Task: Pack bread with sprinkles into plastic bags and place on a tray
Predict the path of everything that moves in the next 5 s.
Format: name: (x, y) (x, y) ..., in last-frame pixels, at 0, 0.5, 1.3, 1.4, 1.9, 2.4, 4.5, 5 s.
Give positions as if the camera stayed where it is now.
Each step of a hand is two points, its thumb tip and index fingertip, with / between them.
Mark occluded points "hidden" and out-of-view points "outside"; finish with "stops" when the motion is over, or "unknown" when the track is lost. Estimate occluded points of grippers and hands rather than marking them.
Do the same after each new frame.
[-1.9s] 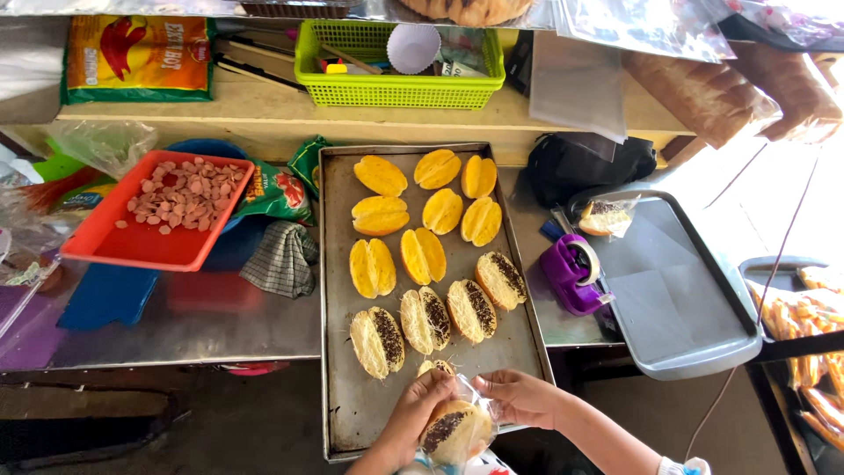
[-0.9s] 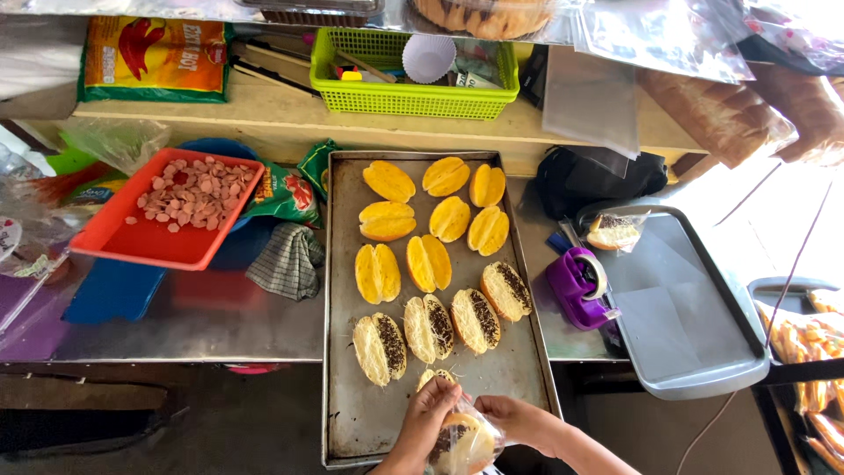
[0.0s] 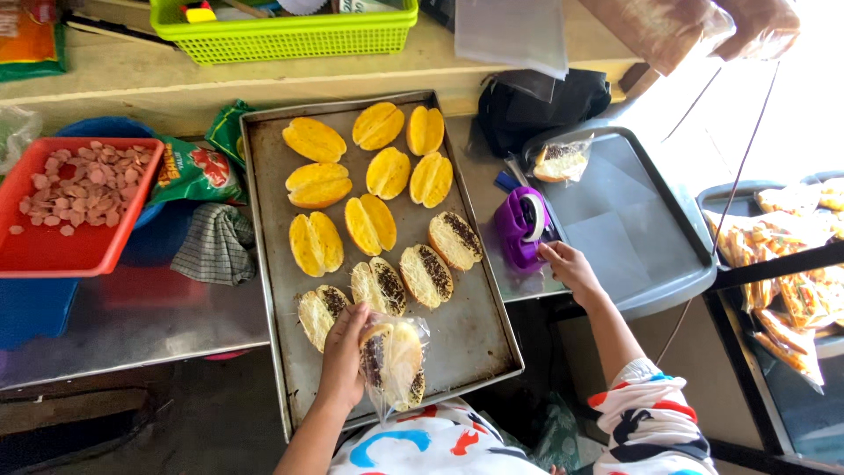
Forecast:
bagged bun with chocolate sprinkles and cheese: (393, 359) (392, 355) (421, 402) (423, 405) (436, 430) (440, 370) (582, 203) (582, 203)
left hand: (364, 307)/(370, 323) (362, 303)/(364, 311) (406, 329)/(408, 341) (407, 334)/(411, 345) (429, 349)/(428, 365) (412, 306)/(429, 326) (204, 416)/(211, 405) (226, 397)/(232, 384)
right hand: (538, 245)/(536, 256) (549, 274)/(548, 279) (471, 341)/(467, 355) (456, 356)/(460, 374) (435, 407)/(467, 414) (454, 363)/(437, 364) unknown

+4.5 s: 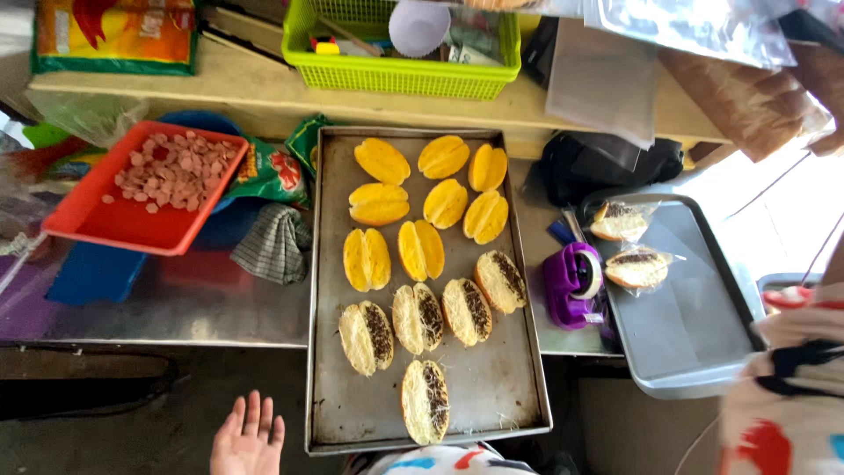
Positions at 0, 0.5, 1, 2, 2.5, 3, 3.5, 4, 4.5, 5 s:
clear plastic bag: hidden hidden (443, 391) (445, 357) (451, 369) (464, 402) (487, 414) (477, 425) (492, 423) (494, 432)
left hand: (235, 413)/(242, 403) (262, 400)/(268, 387) (439, 424)/(416, 304) (436, 364)/(428, 352) (449, 379)/(449, 352) (476, 422)/(473, 380) (435, 419)/(414, 303) (425, 453)/(459, 388) (437, 451)/(463, 398) (438, 457)/(464, 403)

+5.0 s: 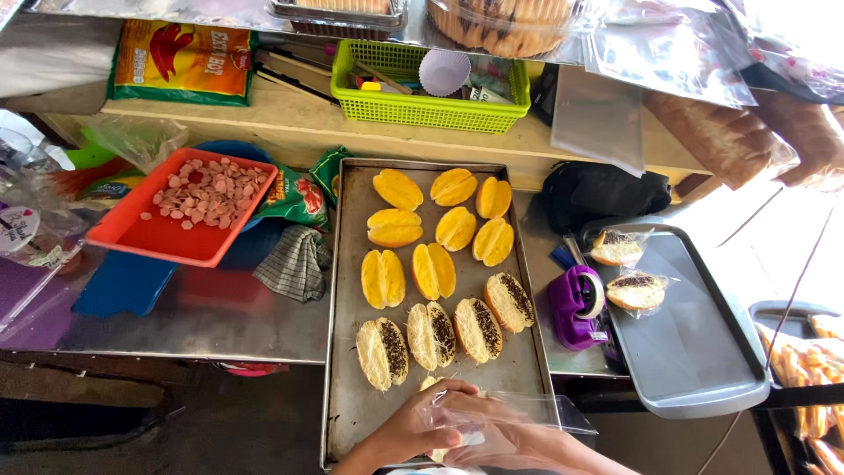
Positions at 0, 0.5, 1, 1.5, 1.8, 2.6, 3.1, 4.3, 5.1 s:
bun with chocolate sprinkles and cheese: (438, 422) (438, 422) (438, 422) (438, 422) (438, 422) (436, 417) (432, 413) (540, 328) (465, 383)
clear plastic bag: (504, 426) (496, 421) (465, 406) (381, 337) (351, 330) (328, 329) (341, 328) (396, 343) (459, 369)
left hand: (456, 434)/(476, 394) (453, 417)/(472, 382) (429, 384)/(449, 366) (338, 352)/(360, 328) (311, 352)/(336, 324) (290, 356)/(316, 328) (295, 355)/(322, 327) (344, 349)/(372, 320) (400, 364)/(423, 340)
right hand: (459, 447)/(449, 412) (463, 461)/(436, 404) (487, 417)/(463, 381) (549, 364)/(539, 351) (526, 388)/(516, 378) (459, 427)/(457, 424) (459, 418)/(450, 417) (592, 323)/(572, 325) (513, 367)/(495, 345)

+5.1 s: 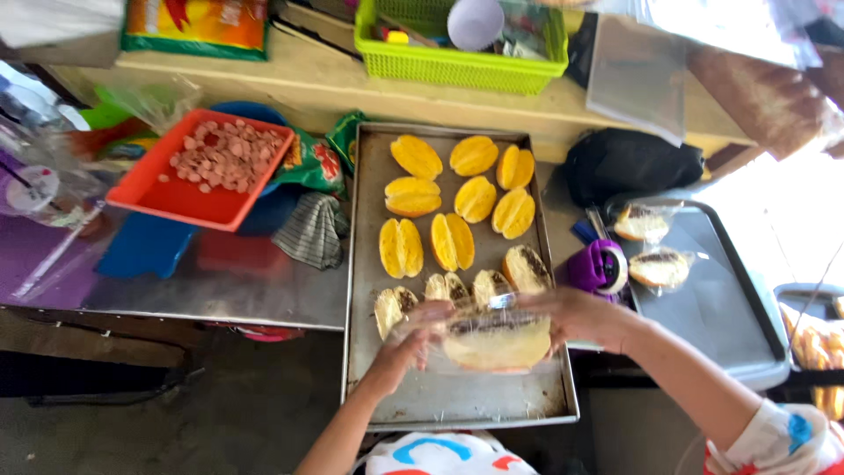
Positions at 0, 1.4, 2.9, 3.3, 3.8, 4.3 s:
bun with chocolate sprinkles and cheese: (497, 340) (463, 332) (467, 336) (467, 342) (474, 344) (476, 353)
clear plastic bag: (481, 332) (474, 327) (463, 325) (461, 329) (471, 333) (475, 342)
left hand: (424, 324)/(445, 304) (419, 325)/(442, 300) (446, 283)/(457, 272) (456, 284)/(461, 276) (443, 276)/(468, 288) (457, 299)/(465, 300)
right hand: (536, 332)/(516, 311) (564, 290)/(545, 280) (493, 281)/(479, 283) (476, 284)/(469, 292) (485, 274)/(476, 282) (485, 289)/(478, 289)

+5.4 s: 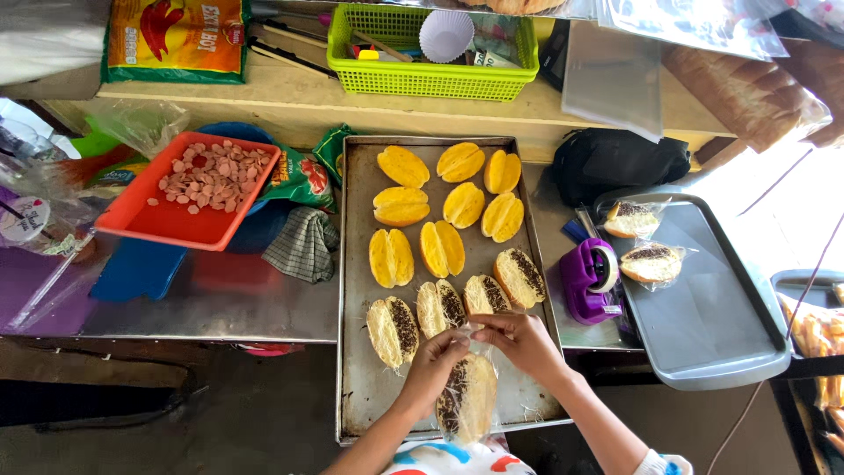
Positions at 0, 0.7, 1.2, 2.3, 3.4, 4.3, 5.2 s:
bun with chocolate sprinkles and cheese: (466, 397) (470, 415) (478, 419) (465, 399) (502, 448) (502, 469) (503, 472)
clear plastic bag: (467, 388) (472, 406) (481, 413) (469, 400) (505, 454) outside outside
left hand: (467, 342)/(475, 339) (477, 359)/(468, 362) (479, 370)/(478, 375) (455, 341)/(457, 359) (496, 372)/(490, 393) (513, 394)/(527, 396) (525, 403)/(534, 398)
right hand: (474, 334)/(468, 318) (482, 353)/(480, 354) (495, 369)/(490, 379) (611, 296)/(607, 300) (574, 376)/(569, 402) (541, 391)/(547, 417) (542, 390)/(547, 414)

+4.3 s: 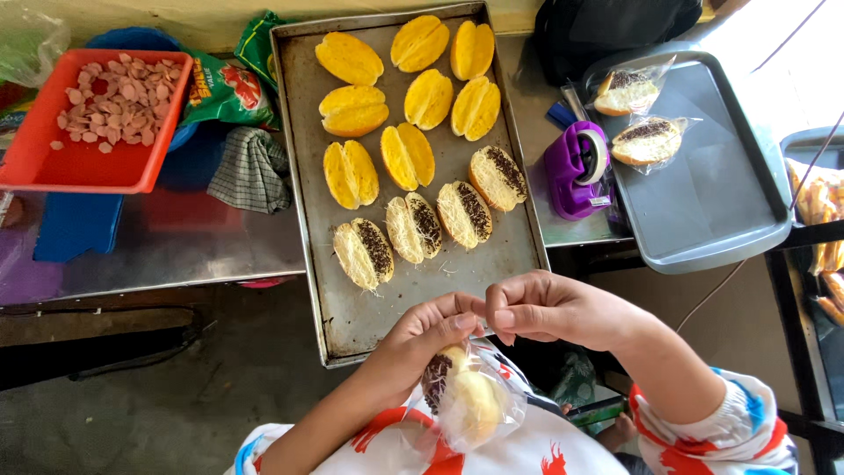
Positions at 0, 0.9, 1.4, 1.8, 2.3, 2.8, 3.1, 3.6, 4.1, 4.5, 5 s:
bun with chocolate sprinkles and cheese: (463, 396) (464, 398) (461, 396) (462, 392) (456, 391) (453, 395) (455, 397) (457, 407) (476, 333) (600, 246) (656, 190)
clear plastic bag: (471, 401) (472, 404) (469, 400) (470, 396) (462, 396) (456, 402) (457, 403) (457, 412) (480, 334) (604, 246) (661, 189)
left hand: (472, 320)/(490, 317) (486, 327)/(497, 319) (480, 325)/(477, 325) (474, 320)/(479, 321) (459, 316)/(463, 326) (448, 315)/(434, 343) (454, 316)/(440, 345) (459, 318)/(444, 347) (457, 258)/(465, 283) (461, 242)/(483, 244) (332, 275)/(353, 267)
right hand: (498, 317)/(508, 341) (500, 314)/(509, 337) (503, 311)/(515, 333) (500, 318)/(510, 335) (523, 308)/(533, 326) (485, 350)/(498, 364) (474, 366)/(489, 379) (459, 405)/(480, 406) (511, 268)/(484, 290) (640, 229)/(602, 226) (683, 190)/(673, 195)

